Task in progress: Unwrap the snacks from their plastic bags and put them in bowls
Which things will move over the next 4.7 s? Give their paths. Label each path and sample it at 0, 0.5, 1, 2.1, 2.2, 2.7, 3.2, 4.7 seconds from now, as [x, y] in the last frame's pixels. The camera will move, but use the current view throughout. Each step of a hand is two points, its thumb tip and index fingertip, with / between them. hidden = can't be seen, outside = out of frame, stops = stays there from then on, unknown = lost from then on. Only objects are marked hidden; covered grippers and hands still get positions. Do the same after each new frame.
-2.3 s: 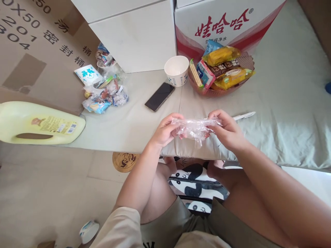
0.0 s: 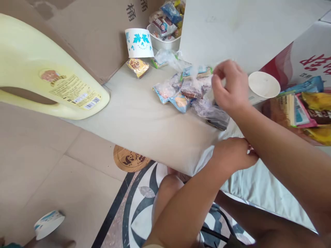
clear plastic bag: [207, 110] [211, 103] [290, 160] [280, 139] [260, 127] [268, 134] [294, 167] [289, 175]
blue cookie packet: [206, 110] [210, 103] [287, 151] [266, 138] [249, 126] [253, 134] [269, 148] [250, 152]
white utility knife: [316, 173] [316, 173] [316, 173] [316, 173] [294, 168] [299, 157] [313, 164] [313, 164]
left hand: [258, 154]/[252, 156] [252, 153]/[251, 156] [289, 152]/[272, 141] [270, 135]/[262, 132] [249, 125]/[249, 125] [256, 132]/[251, 126] [277, 157]/[274, 149] [281, 131]/[278, 161]
right hand: [203, 83]/[201, 79] [211, 112]/[209, 95] [287, 166]/[288, 148] [322, 167]/[308, 156] [308, 167]/[297, 155] [301, 167]/[286, 156] [301, 172]/[307, 151] [264, 162]/[257, 147]

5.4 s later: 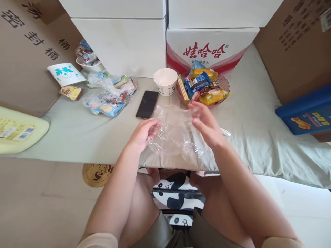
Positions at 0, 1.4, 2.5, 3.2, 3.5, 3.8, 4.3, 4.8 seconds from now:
clear plastic bag: [178, 134] [173, 133] [181, 145] [182, 141] [184, 137] [182, 130] [183, 141] [184, 135]
left hand: [157, 119]/[158, 126] [145, 121]/[145, 118] [151, 120]/[146, 125] [168, 115]/[178, 119] [177, 132]/[178, 128] [168, 119]/[170, 129] [179, 133]/[177, 126] [169, 126]/[168, 126]
right hand: [191, 118]/[189, 103] [209, 123]/[209, 122] [215, 132]/[214, 124] [184, 139]/[190, 142] [194, 134]/[195, 128] [195, 134]/[195, 132] [191, 134]/[194, 125] [197, 133]/[195, 131]

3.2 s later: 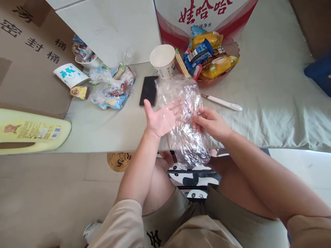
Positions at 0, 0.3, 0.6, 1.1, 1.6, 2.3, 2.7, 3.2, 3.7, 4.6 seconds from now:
clear plastic bag: [185, 121] [188, 117] [185, 111] [187, 121] [188, 115] [190, 111] [144, 89] hidden hidden hidden
clear plastic bag: [115, 92] [115, 92] [115, 92] [115, 92] [115, 92] [115, 92] [115, 92] hidden hidden [134, 86]
blue and brown snack packets: [117, 94] [117, 94] [117, 94] [117, 94] [117, 94] [117, 94] hidden hidden hidden [136, 86]
left hand: [167, 95]/[180, 100] [180, 113]/[181, 109] [169, 102]/[173, 111] [181, 113]/[179, 107] [170, 108]/[170, 108] [190, 113]/[187, 106] [145, 86]/[139, 88] [165, 62]/[166, 60] unknown
right hand: [187, 119]/[194, 121] [198, 113]/[198, 106] [199, 112]/[199, 110] [194, 112]/[197, 103] [200, 110]/[199, 109] [192, 108]/[190, 108] [184, 106]/[183, 110] [178, 106]/[178, 109] [180, 108]/[177, 110] [185, 114]/[181, 114]

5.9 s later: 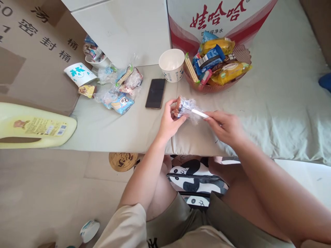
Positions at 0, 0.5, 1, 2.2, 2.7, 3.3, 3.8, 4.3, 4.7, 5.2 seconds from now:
clear plastic bag: [187, 110] [186, 105] [188, 105] [202, 111] [202, 110] [208, 124] [200, 116] [172, 106] [172, 103] [189, 111]
blue and brown snack packets: [182, 108] [184, 103] [187, 106] [214, 119] [210, 126] [210, 126] [207, 118] [209, 121] [214, 117] [226, 87]
white utility knife: [203, 115] [219, 110] [227, 111] stops
left hand: [189, 114]/[177, 101] [185, 113]/[178, 98] [182, 101]/[180, 101] [190, 106]/[186, 107] [203, 117]/[193, 126] [201, 117]/[193, 124] [192, 112]/[188, 119] [122, 97]/[135, 103] [122, 98]/[128, 104] [156, 92]/[156, 99]
right hand: [209, 117]/[202, 117] [219, 113]/[214, 107] [205, 122]/[199, 113] [214, 123]/[213, 110] [209, 120]/[210, 120] [213, 116]/[213, 114] [210, 114]/[209, 106] [215, 111]/[210, 103] [219, 115]/[216, 102] unknown

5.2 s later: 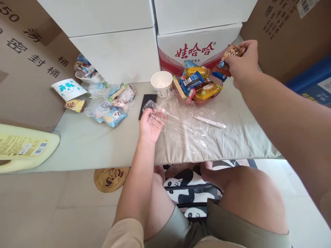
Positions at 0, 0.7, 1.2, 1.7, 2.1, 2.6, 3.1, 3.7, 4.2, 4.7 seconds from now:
clear plastic bag: [181, 123] [179, 130] [180, 143] [186, 128] [191, 129] [186, 128] [183, 139] [191, 142] [190, 160] [187, 148]
blue and brown snack packets: [209, 102] [217, 76] stops
left hand: [151, 107]/[151, 112] [155, 109]/[155, 117] [156, 112]/[160, 120] [162, 113]/[160, 112] [156, 118]/[155, 116] [153, 118]/[149, 116] [151, 129]/[149, 124] [158, 121]/[154, 126] [179, 125]/[175, 125] [172, 115]/[174, 118]

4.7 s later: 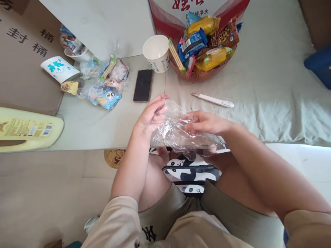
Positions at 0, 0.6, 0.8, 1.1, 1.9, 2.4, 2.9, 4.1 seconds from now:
clear plastic bag: [181, 131] [182, 103] [182, 119] [184, 113] [185, 110] [188, 101] [158, 99] hidden
left hand: [162, 93]/[167, 97] [171, 105]/[171, 103] [167, 104]/[167, 111] [167, 95]/[168, 110] [170, 105]/[171, 102] [172, 101]/[164, 98] [165, 96]/[159, 95] unknown
right hand: [182, 127]/[184, 126] [194, 101]/[189, 99] [191, 114]/[194, 116] [201, 90]/[195, 96] [195, 103]/[196, 103] [194, 104]/[199, 94] [189, 97]/[185, 100] [176, 108]/[173, 109]

